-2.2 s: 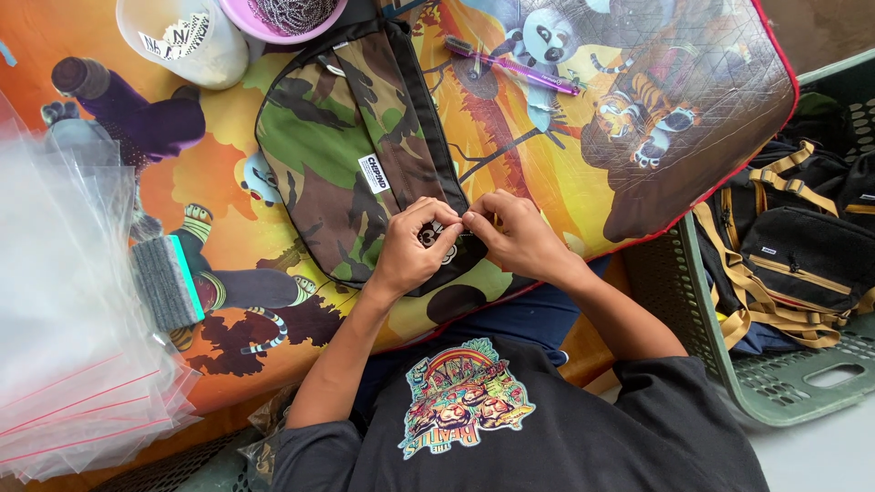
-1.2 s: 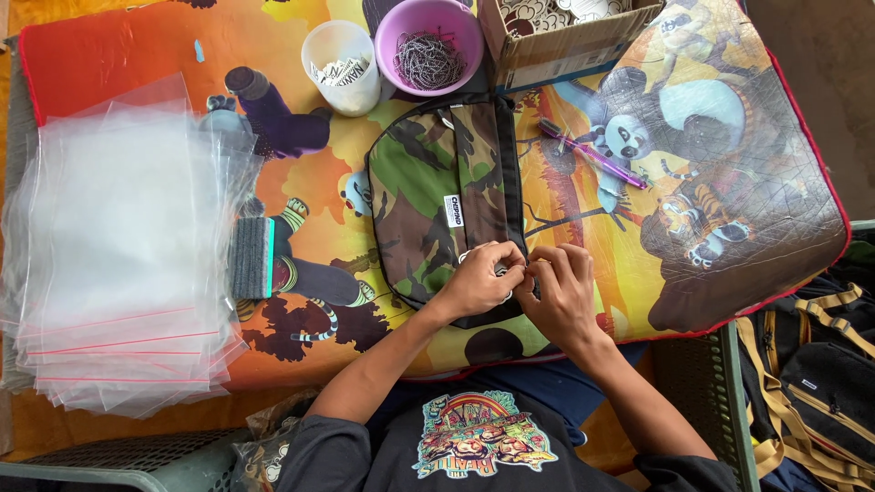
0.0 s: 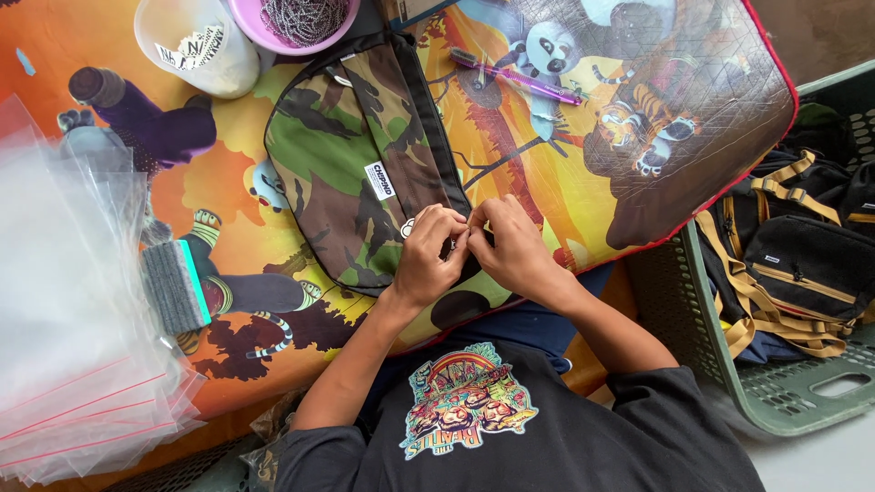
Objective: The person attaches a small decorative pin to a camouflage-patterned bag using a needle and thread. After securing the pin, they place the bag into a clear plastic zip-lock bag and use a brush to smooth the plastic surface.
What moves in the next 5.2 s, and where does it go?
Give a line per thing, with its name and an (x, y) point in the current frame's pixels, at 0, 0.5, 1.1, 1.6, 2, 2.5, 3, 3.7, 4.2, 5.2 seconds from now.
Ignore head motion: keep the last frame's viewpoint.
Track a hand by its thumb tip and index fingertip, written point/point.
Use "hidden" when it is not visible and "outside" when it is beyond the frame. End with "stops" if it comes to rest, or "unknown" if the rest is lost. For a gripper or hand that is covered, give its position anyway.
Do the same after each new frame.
camouflage pouch bag: (366, 164) (366, 164) (366, 164) (366, 164) (366, 164) (366, 164) (366, 164) (354, 184) (418, 211) (616, 70)
skull-and-crossbones tag with pin: (435, 239) (438, 239) (439, 240) (440, 239) (438, 238) (438, 238) (549, 21) stops
left hand: (467, 231)/(465, 234) (463, 230)/(461, 235) (466, 230)/(462, 238) (466, 229)/(465, 235) (465, 228)/(461, 236) (461, 226)/(463, 229) (445, 278)/(449, 265) (319, 339)/(318, 317) (318, 296)/(301, 301) (417, 254)/(419, 218)
right hand: (474, 233)/(479, 231) (482, 221)/(481, 224) (479, 232)/(476, 236) (482, 224)/(483, 231) (489, 229)/(488, 230) (486, 234)/(484, 232) (462, 203)/(473, 189) (418, 134)/(431, 86) (510, 216)/(535, 205) (645, 156)/(692, 131)

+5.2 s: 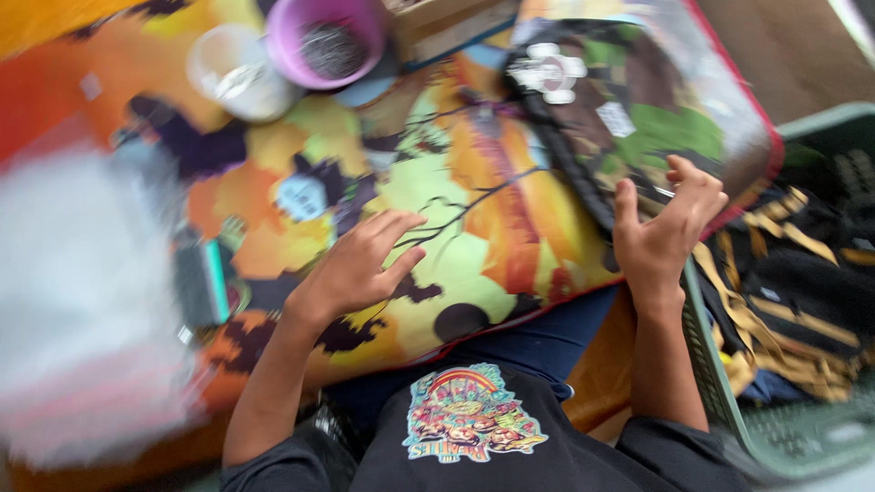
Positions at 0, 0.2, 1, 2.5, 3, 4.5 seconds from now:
purple toothbrush: (519, 118) (519, 118) (519, 118) (520, 102) (434, 181) (436, 283)
clear zip-lock bag: hidden hidden (17, 312) (419, 198) (417, 190) (417, 185)
left hand: (421, 252)/(426, 223) (269, 320)/(269, 295) (61, 440)/(37, 426) (344, 222)/(361, 203) (347, 223)/(348, 197) (348, 231)/(346, 195)
right hand: (629, 184)/(669, 163) (408, 249)/(407, 212) (101, 349)/(106, 334) (520, 109)/(535, 102) (427, 188)/(421, 173) (438, 290)/(416, 283)

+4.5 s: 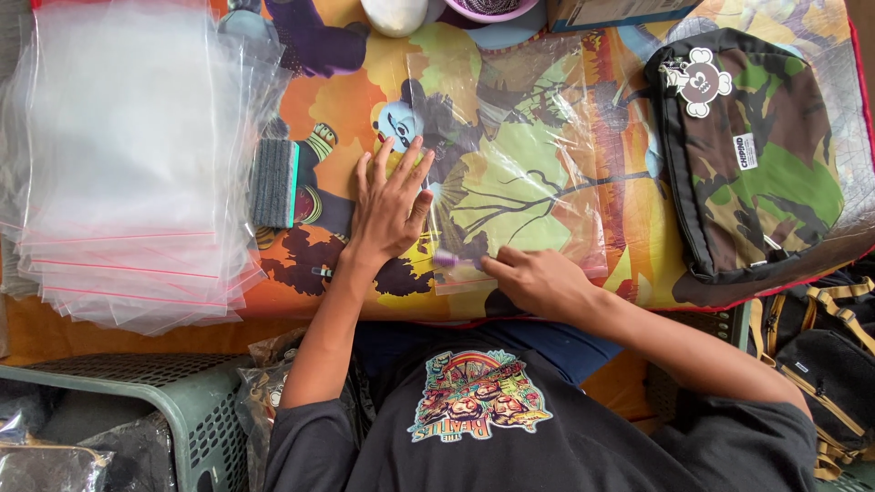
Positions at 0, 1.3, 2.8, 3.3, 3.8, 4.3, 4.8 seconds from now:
purple toothbrush: (492, 268) (545, 275) (571, 275) (554, 259) (543, 257) (544, 242) (538, 215)
left hand: (432, 192)/(434, 153) (447, 196)/(438, 154) stops
right hand: (503, 278)/(483, 264) (532, 302)/(515, 279) (544, 303)/(534, 281) (539, 286)/(526, 263) (528, 287)/(514, 264) (530, 271)/(516, 251) (524, 240)/(511, 232)

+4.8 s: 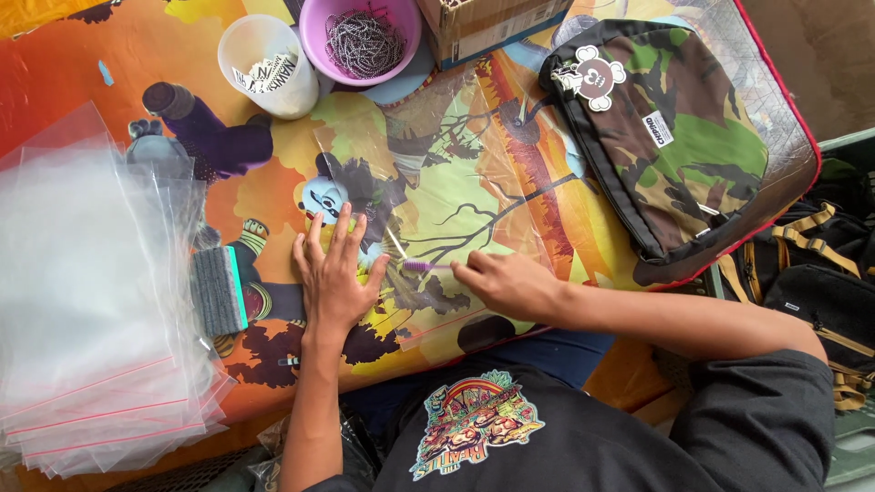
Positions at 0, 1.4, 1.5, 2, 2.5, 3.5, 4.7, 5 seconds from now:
purple toothbrush: (462, 269) (472, 210) (466, 214) (449, 286) (407, 191) (405, 214) (435, 229) (499, 126)
left hand: (386, 258)/(366, 219) (383, 258)/(364, 220) (383, 259)/(364, 220) (403, 297)/(344, 228) (420, 325)/(348, 251) (420, 322)/(349, 251) (418, 324)/(380, 258) (417, 322)/(381, 259)
right hand: (473, 278)/(459, 274) (481, 225)/(464, 207) (475, 232)/(460, 214) (464, 296)/(448, 288) (418, 206)/(403, 198) (417, 221)/(396, 213) (453, 241)/(435, 232) (508, 142)/(497, 123)

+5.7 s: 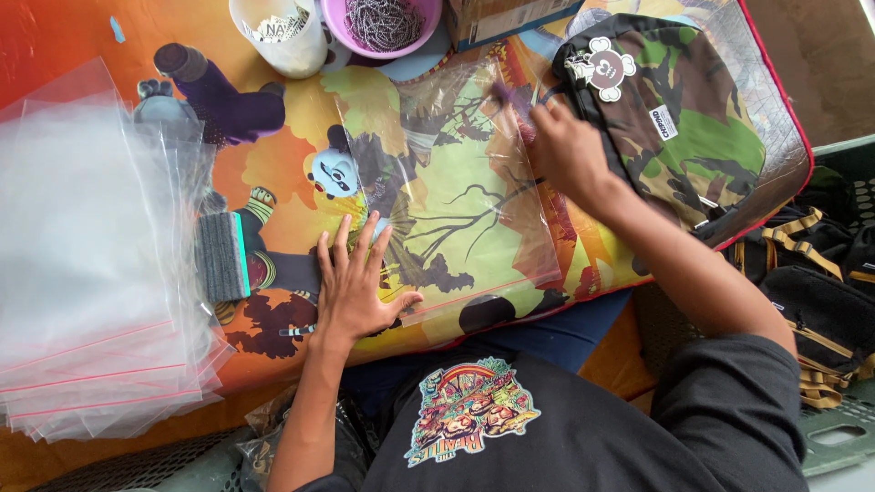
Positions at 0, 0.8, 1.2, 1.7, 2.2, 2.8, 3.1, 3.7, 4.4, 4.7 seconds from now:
purple toothbrush: (536, 120) (531, 263) (560, 294) (597, 294) (516, 310) (468, 264) (449, 264) (442, 312) (410, 173) (393, 115)
left hand: (425, 297)/(391, 228) (425, 295)/(392, 227) (427, 296)/(395, 226) (429, 296)/(395, 226) (427, 294)/(394, 226) (394, 283)/(393, 230) (389, 282)/(393, 231) (391, 287)/(391, 228) (424, 301)/(377, 222) (424, 304)/(388, 226)
right hand: (542, 136)/(531, 116) (541, 279)/(519, 258) (562, 308)/(549, 291) (603, 305)/(592, 288) (526, 323)/(511, 312) (484, 278)/(461, 262) (463, 271)/(433, 261) (452, 315)/(450, 316) (424, 179)/(410, 177) (400, 123)/(390, 122)

